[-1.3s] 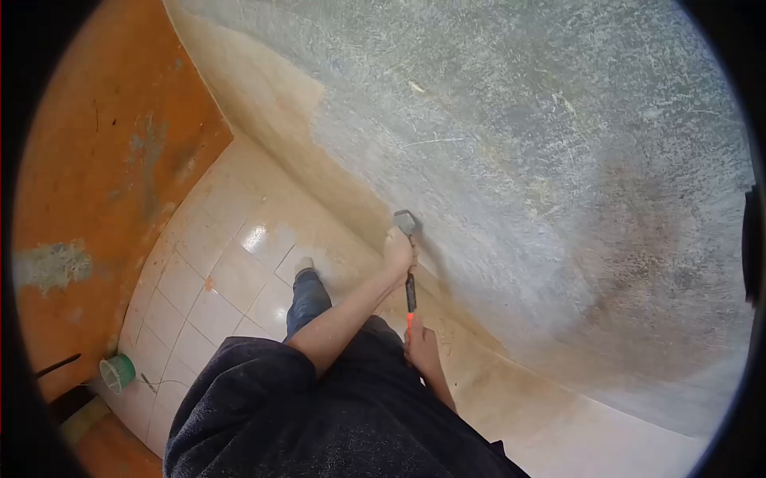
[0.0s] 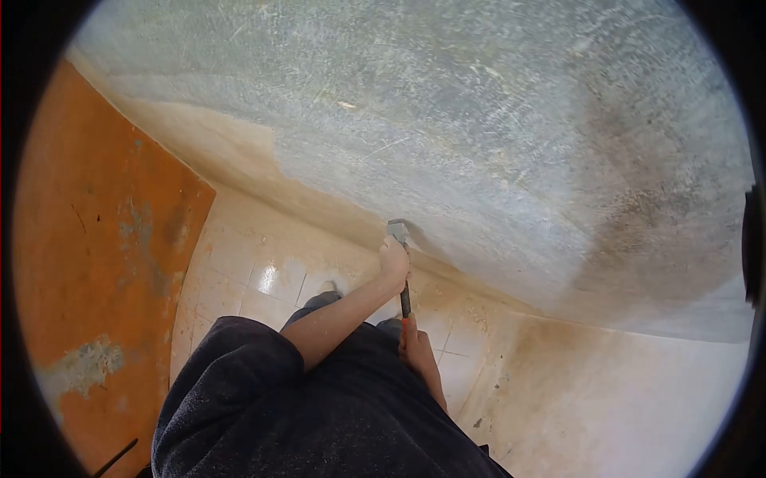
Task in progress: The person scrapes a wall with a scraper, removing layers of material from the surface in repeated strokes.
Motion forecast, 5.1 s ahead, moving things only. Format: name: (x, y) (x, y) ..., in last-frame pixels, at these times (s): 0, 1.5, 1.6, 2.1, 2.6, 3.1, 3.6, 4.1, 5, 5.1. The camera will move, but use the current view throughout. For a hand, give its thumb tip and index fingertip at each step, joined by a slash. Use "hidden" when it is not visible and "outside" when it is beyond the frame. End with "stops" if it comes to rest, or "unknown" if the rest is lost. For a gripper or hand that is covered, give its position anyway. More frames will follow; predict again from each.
long scraper with orange and black handle: (405, 289) (408, 276) (406, 275) (407, 276) (410, 278) (415, 281) (432, 287) (425, 289) stops
left hand: (390, 237)/(405, 251) (386, 233)/(399, 244) (384, 231)/(397, 241) (383, 230)/(397, 240) (387, 231)/(401, 240) (393, 237)/(404, 246) (414, 248)/(425, 257) (409, 250)/(420, 259) (397, 243)/(416, 252) (401, 245)/(419, 255)
right hand: (415, 315)/(408, 345) (426, 309)/(426, 340) (418, 309)/(417, 339) (421, 307)/(424, 335) (423, 308)/(423, 336) (428, 314)/(428, 337) (445, 318)/(445, 340) (431, 317)/(430, 339) (430, 320)/(424, 333) (432, 321)/(424, 333)

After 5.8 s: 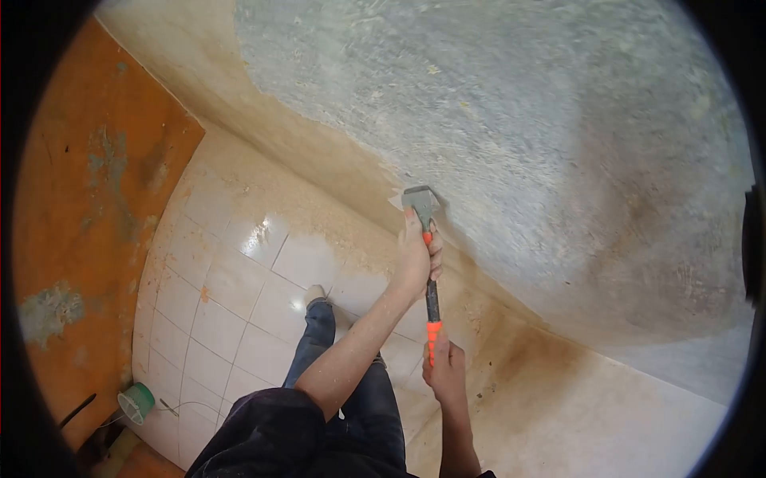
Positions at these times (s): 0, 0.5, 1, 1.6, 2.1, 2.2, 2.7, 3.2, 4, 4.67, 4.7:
long scraper with orange and black handle: (431, 280) (425, 269) (436, 284) (424, 273) (430, 277) (418, 265) (435, 277) (436, 281) (438, 283) (440, 288) (436, 282)
left hand: (412, 213)/(436, 234) (398, 203)/(423, 223) (416, 211)/(437, 235) (404, 207)/(420, 223) (405, 211)/(422, 225) (396, 205)/(413, 219) (413, 210)/(429, 225) stops
right hand: (442, 333)/(431, 361) (444, 322)/(434, 349) (442, 329)/(432, 356) (440, 326)/(429, 352) (441, 325)/(427, 348) (439, 319)/(429, 341) (453, 325)/(442, 349) (447, 333)/(434, 356) (447, 338)/(437, 360) stops

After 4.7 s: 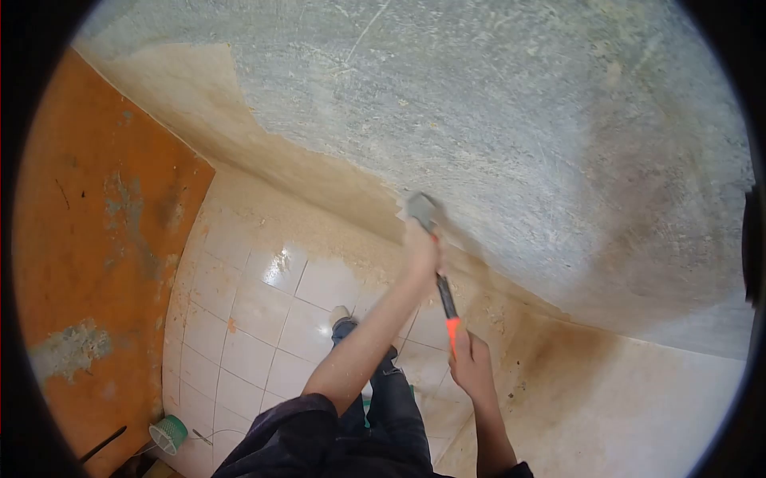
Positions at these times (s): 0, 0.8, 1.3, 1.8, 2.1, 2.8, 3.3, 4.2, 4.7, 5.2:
long scraper with orange and black handle: (443, 282) (428, 272) (425, 278) (438, 283) (436, 285) (424, 274) (431, 280) (437, 280) (433, 275) (425, 271)
left hand: (416, 220)/(434, 233) (403, 223)/(418, 232) (404, 223)/(418, 236) (412, 228)/(426, 239) (417, 231)/(430, 244) (403, 227)/(417, 238) (406, 230)/(419, 241) (429, 228)/(433, 239) (424, 226)/(428, 236) (421, 231)/(423, 232)
right hand: (458, 335)/(450, 358) (448, 313)/(444, 333) (440, 317)/(431, 338) (449, 326)/(443, 344) (446, 322)/(439, 339) (447, 311)/(440, 330) (442, 313)/(436, 331) (453, 325)/(441, 341) (448, 321)/(445, 347) (441, 323)/(435, 348)

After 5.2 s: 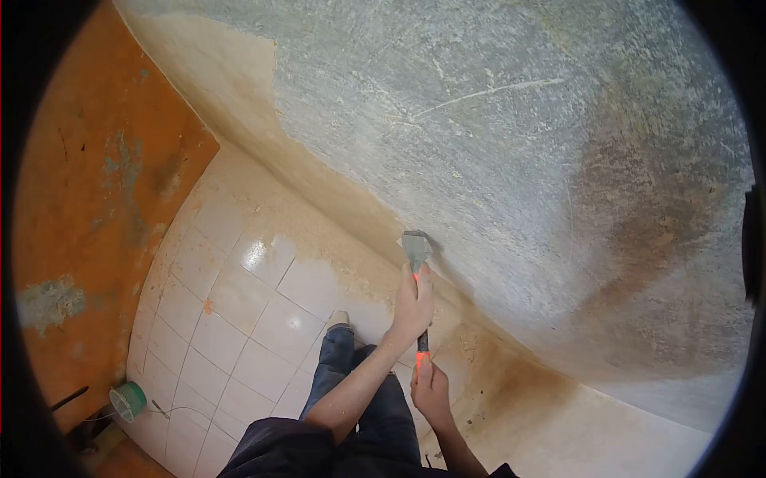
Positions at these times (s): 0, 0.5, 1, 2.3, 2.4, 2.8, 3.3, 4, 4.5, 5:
left hand: (425, 273)/(426, 272) (432, 276)/(431, 276) (428, 270)/(429, 270) (427, 269)/(427, 279) (430, 266)/(428, 273) (429, 269)/(428, 282) (429, 261)/(429, 270) (434, 261)/(433, 273) (437, 263)/(435, 276) (425, 257)/(426, 276)

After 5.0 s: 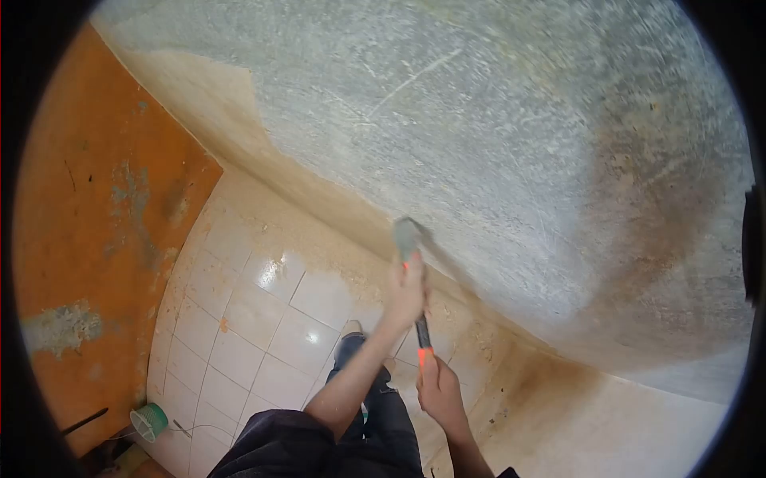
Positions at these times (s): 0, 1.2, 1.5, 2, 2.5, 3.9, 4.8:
left hand: (416, 250)/(419, 269) (416, 244)/(417, 258) (420, 244)/(418, 258) (385, 239)/(412, 265) (384, 244)/(411, 266) (384, 237)/(410, 263) (388, 243)/(411, 267)
right hand: (430, 356)/(422, 377) (432, 349)/(425, 369) (431, 353)/(424, 372) (424, 356)/(411, 381) (419, 350)/(415, 383) (426, 352)/(419, 386) (423, 358)/(414, 392)

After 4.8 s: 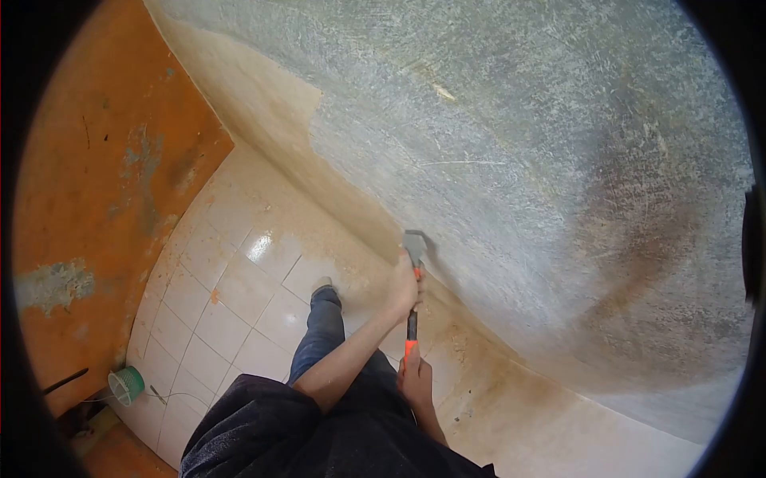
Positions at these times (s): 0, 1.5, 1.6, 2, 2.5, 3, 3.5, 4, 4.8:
long scraper with orange and black handle: (413, 310) (415, 312) (406, 303) (410, 307) (410, 304) (400, 299) (413, 309) (403, 287) (410, 294)
left hand: (401, 249)/(417, 272) (410, 252)/(424, 278) (400, 245)/(414, 269) (402, 248)/(417, 271) (397, 242)/(413, 266) (393, 241)/(407, 264) (406, 247)/(419, 270) (392, 229)/(404, 241) (396, 232)/(408, 247)
right hand: (415, 347)/(404, 375) (413, 349)/(401, 374) (409, 342)/(397, 367) (414, 346)/(400, 374) (415, 345)/(403, 372) (404, 337)/(392, 361) (417, 348)/(403, 364) (412, 328)/(401, 351) (414, 332)/(407, 354)

